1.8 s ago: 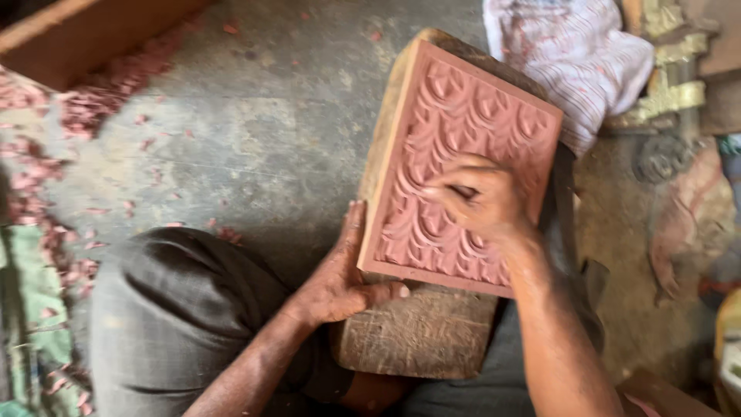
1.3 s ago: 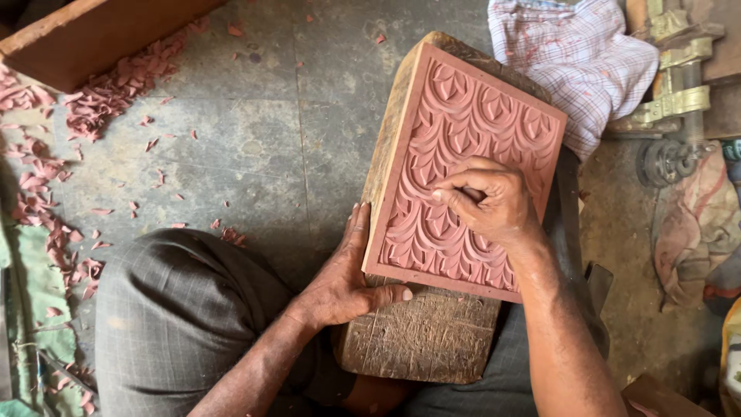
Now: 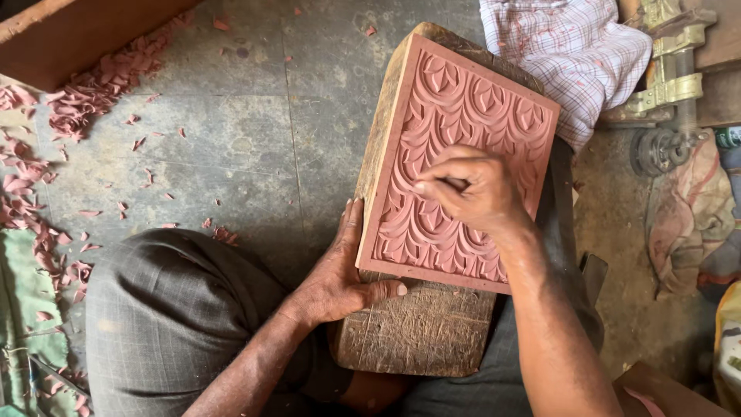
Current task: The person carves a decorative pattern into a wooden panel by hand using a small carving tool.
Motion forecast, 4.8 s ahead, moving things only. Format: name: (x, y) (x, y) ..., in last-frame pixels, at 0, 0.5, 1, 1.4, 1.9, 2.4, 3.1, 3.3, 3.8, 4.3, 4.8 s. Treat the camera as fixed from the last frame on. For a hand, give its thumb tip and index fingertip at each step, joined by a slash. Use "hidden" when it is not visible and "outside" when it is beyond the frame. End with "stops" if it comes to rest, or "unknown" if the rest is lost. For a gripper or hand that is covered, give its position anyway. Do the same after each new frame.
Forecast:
pink carved panel: (462, 161) (465, 165) (467, 164) (461, 161) (463, 164) (460, 162) (460, 162) (458, 165) (465, 176) (465, 176) (482, 191)
small reddish sanding piece: (416, 181) (428, 185) (435, 184) (431, 184) (435, 182) (424, 188) (427, 184) (429, 183) (483, 236) (471, 291) (481, 261)
left hand: (405, 294)/(358, 198) (403, 293)/(358, 198) (403, 294)/(358, 198) (402, 294)/(356, 196) (401, 294)/(355, 198) (401, 292)/(355, 196) (400, 290)/(354, 197) (399, 291)/(354, 195) (387, 299)/(365, 275) (453, 311)/(449, 289) (477, 266)/(469, 259)
right hand: (428, 184)/(430, 182) (435, 186)/(434, 185) (448, 176)/(437, 182) (452, 177)/(436, 186) (450, 175)/(439, 180) (447, 175)/(432, 183) (448, 178)/(433, 181) (439, 176)/(429, 179) (488, 240)/(495, 238) (477, 315)/(492, 296) (526, 312)/(537, 295)

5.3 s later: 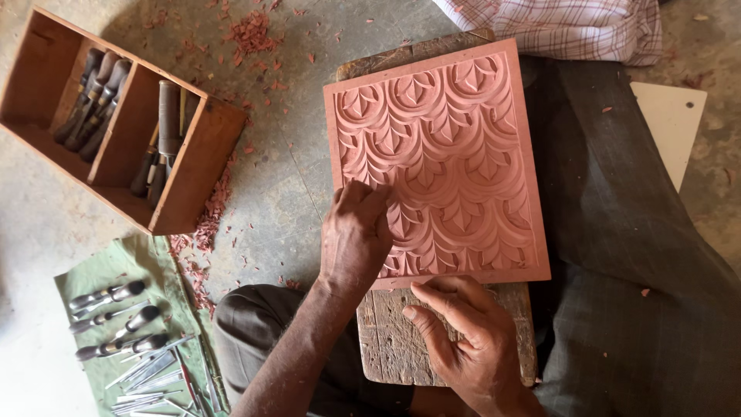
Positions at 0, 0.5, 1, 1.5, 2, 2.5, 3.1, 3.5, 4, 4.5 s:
pink carved panel: (434, 164) (423, 159) (419, 156) (413, 159) (410, 165) (411, 170) (410, 168) (414, 165) (410, 167) (416, 164)
small reddish sanding piece: (391, 189) (378, 194) (387, 183) (389, 185) (387, 174) (395, 180) (391, 176) (391, 161) (384, 173) (374, 196)
left hand: (377, 205)/(388, 188) (373, 196)/(368, 195) (385, 182)/(384, 184) (388, 184)/(385, 187) (378, 182)/(378, 184) (388, 174)/(385, 178) (385, 171)/(380, 174) (377, 168)/(376, 173) (379, 181)/(377, 185) (370, 201)/(367, 205)
right hand: (411, 308)/(414, 282) (401, 304)/(403, 280) (400, 309)/(401, 283) (397, 309)/(399, 285) (398, 312)/(400, 290) (396, 310)/(398, 288) stops

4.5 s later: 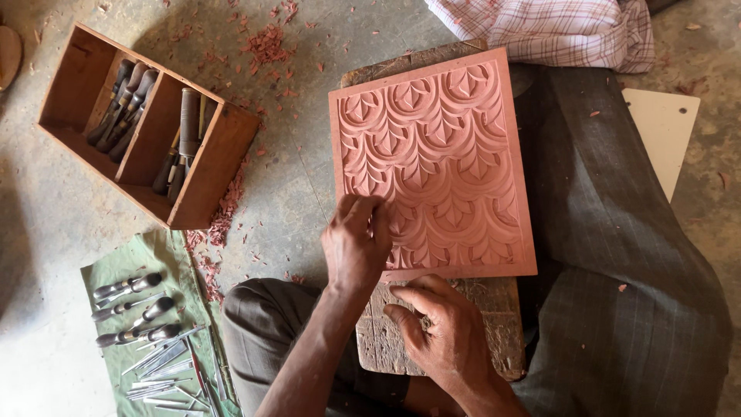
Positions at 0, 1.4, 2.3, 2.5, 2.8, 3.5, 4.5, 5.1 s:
small reddish sanding piece: (386, 200) (384, 194) (379, 194) (370, 208) (391, 180) (388, 179) (387, 187) (380, 283)
left hand: (381, 206)/(381, 209) (384, 188)/(383, 193) (379, 196)/(380, 198) (366, 212)/(364, 210) (387, 187)/(383, 187) (387, 182)/(385, 186) (386, 191)/(384, 193) (373, 292)/(376, 283)

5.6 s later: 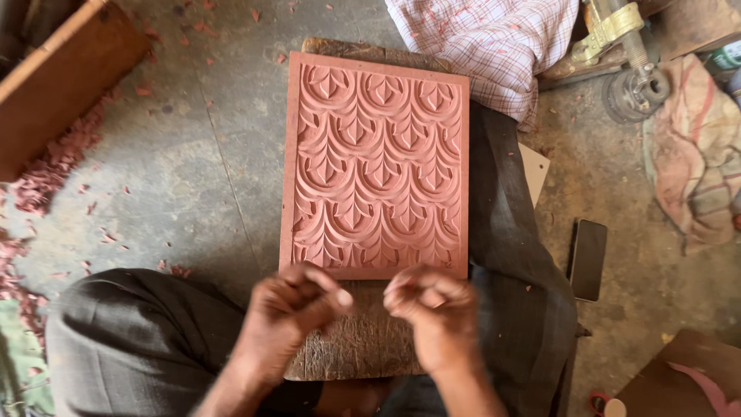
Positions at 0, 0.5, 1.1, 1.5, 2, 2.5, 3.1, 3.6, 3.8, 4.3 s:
pink carved panel: (377, 164) (396, 157) (406, 167) (411, 161) (435, 156) (449, 138) (457, 139) (452, 140) (445, 140) (445, 147)
small reddish sanding piece: (389, 292) (418, 192) (374, 196) (368, 189) (381, 187) (376, 180) (377, 177) (377, 178) (362, 175) (359, 172)
left hand: (335, 296)/(334, 294) (326, 300)/(275, 223) (318, 298)/(284, 215) (314, 297)/(287, 215) (313, 296)/(289, 214) (334, 288)/(298, 208) (322, 287)/(302, 205) (334, 290)/(302, 208) (326, 289)/(300, 209) (317, 293)/(298, 212)
right hand: (389, 291)/(395, 283) (418, 202)/(417, 193) (372, 199)/(378, 197) (378, 196)/(380, 192) (373, 189)/(379, 189) (371, 177)/(379, 177) (370, 174)/(375, 172) (370, 176)/(378, 178) (366, 177)/(371, 177) (367, 177)/(369, 177)

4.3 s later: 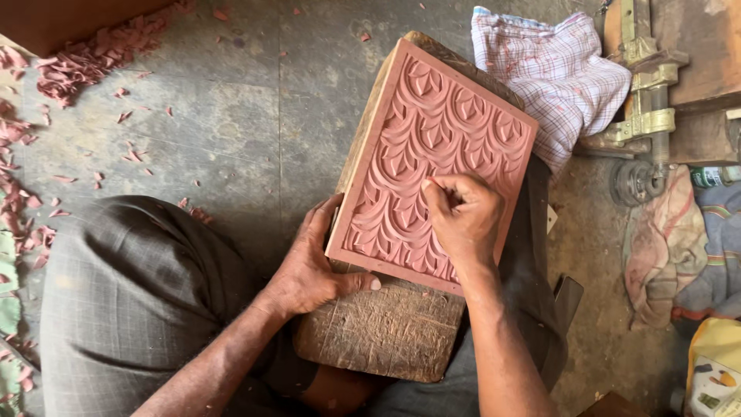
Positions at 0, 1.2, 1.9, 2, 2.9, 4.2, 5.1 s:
small reddish sanding piece: (427, 180) (433, 167) (433, 174) (437, 157) (434, 169) (431, 172) (435, 189)
right hand: (435, 188)/(436, 188) (435, 177)/(439, 173) (438, 169)/(442, 163) (438, 168)/(440, 163) (439, 168)/(440, 167) (435, 184)/(440, 177) (439, 195)/(441, 192)

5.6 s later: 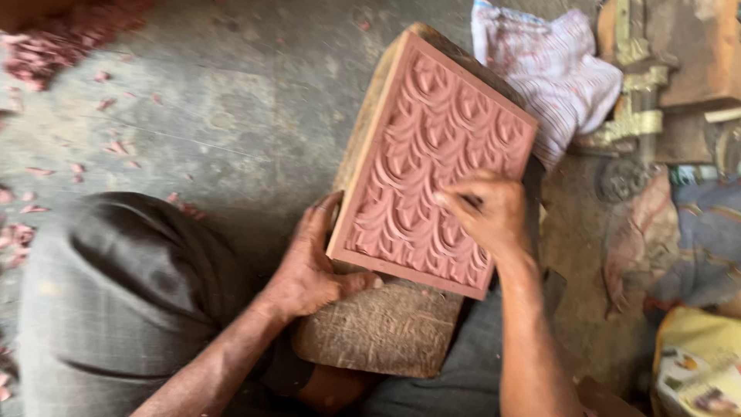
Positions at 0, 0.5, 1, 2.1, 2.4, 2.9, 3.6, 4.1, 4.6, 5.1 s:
small reddish sanding piece: (439, 192) (438, 193) (431, 186) (430, 181) (461, 193) (510, 193) (472, 202) (469, 187) (472, 193) (474, 192)
right hand: (436, 195)/(442, 188) (434, 191)/(440, 185) (437, 193)/(439, 188) (434, 187)/(437, 188) (464, 197)/(466, 197) (506, 198)/(511, 195) (476, 204)/(478, 206) (474, 199)/(476, 196) (474, 187)/(480, 182) (478, 186)/(482, 180)

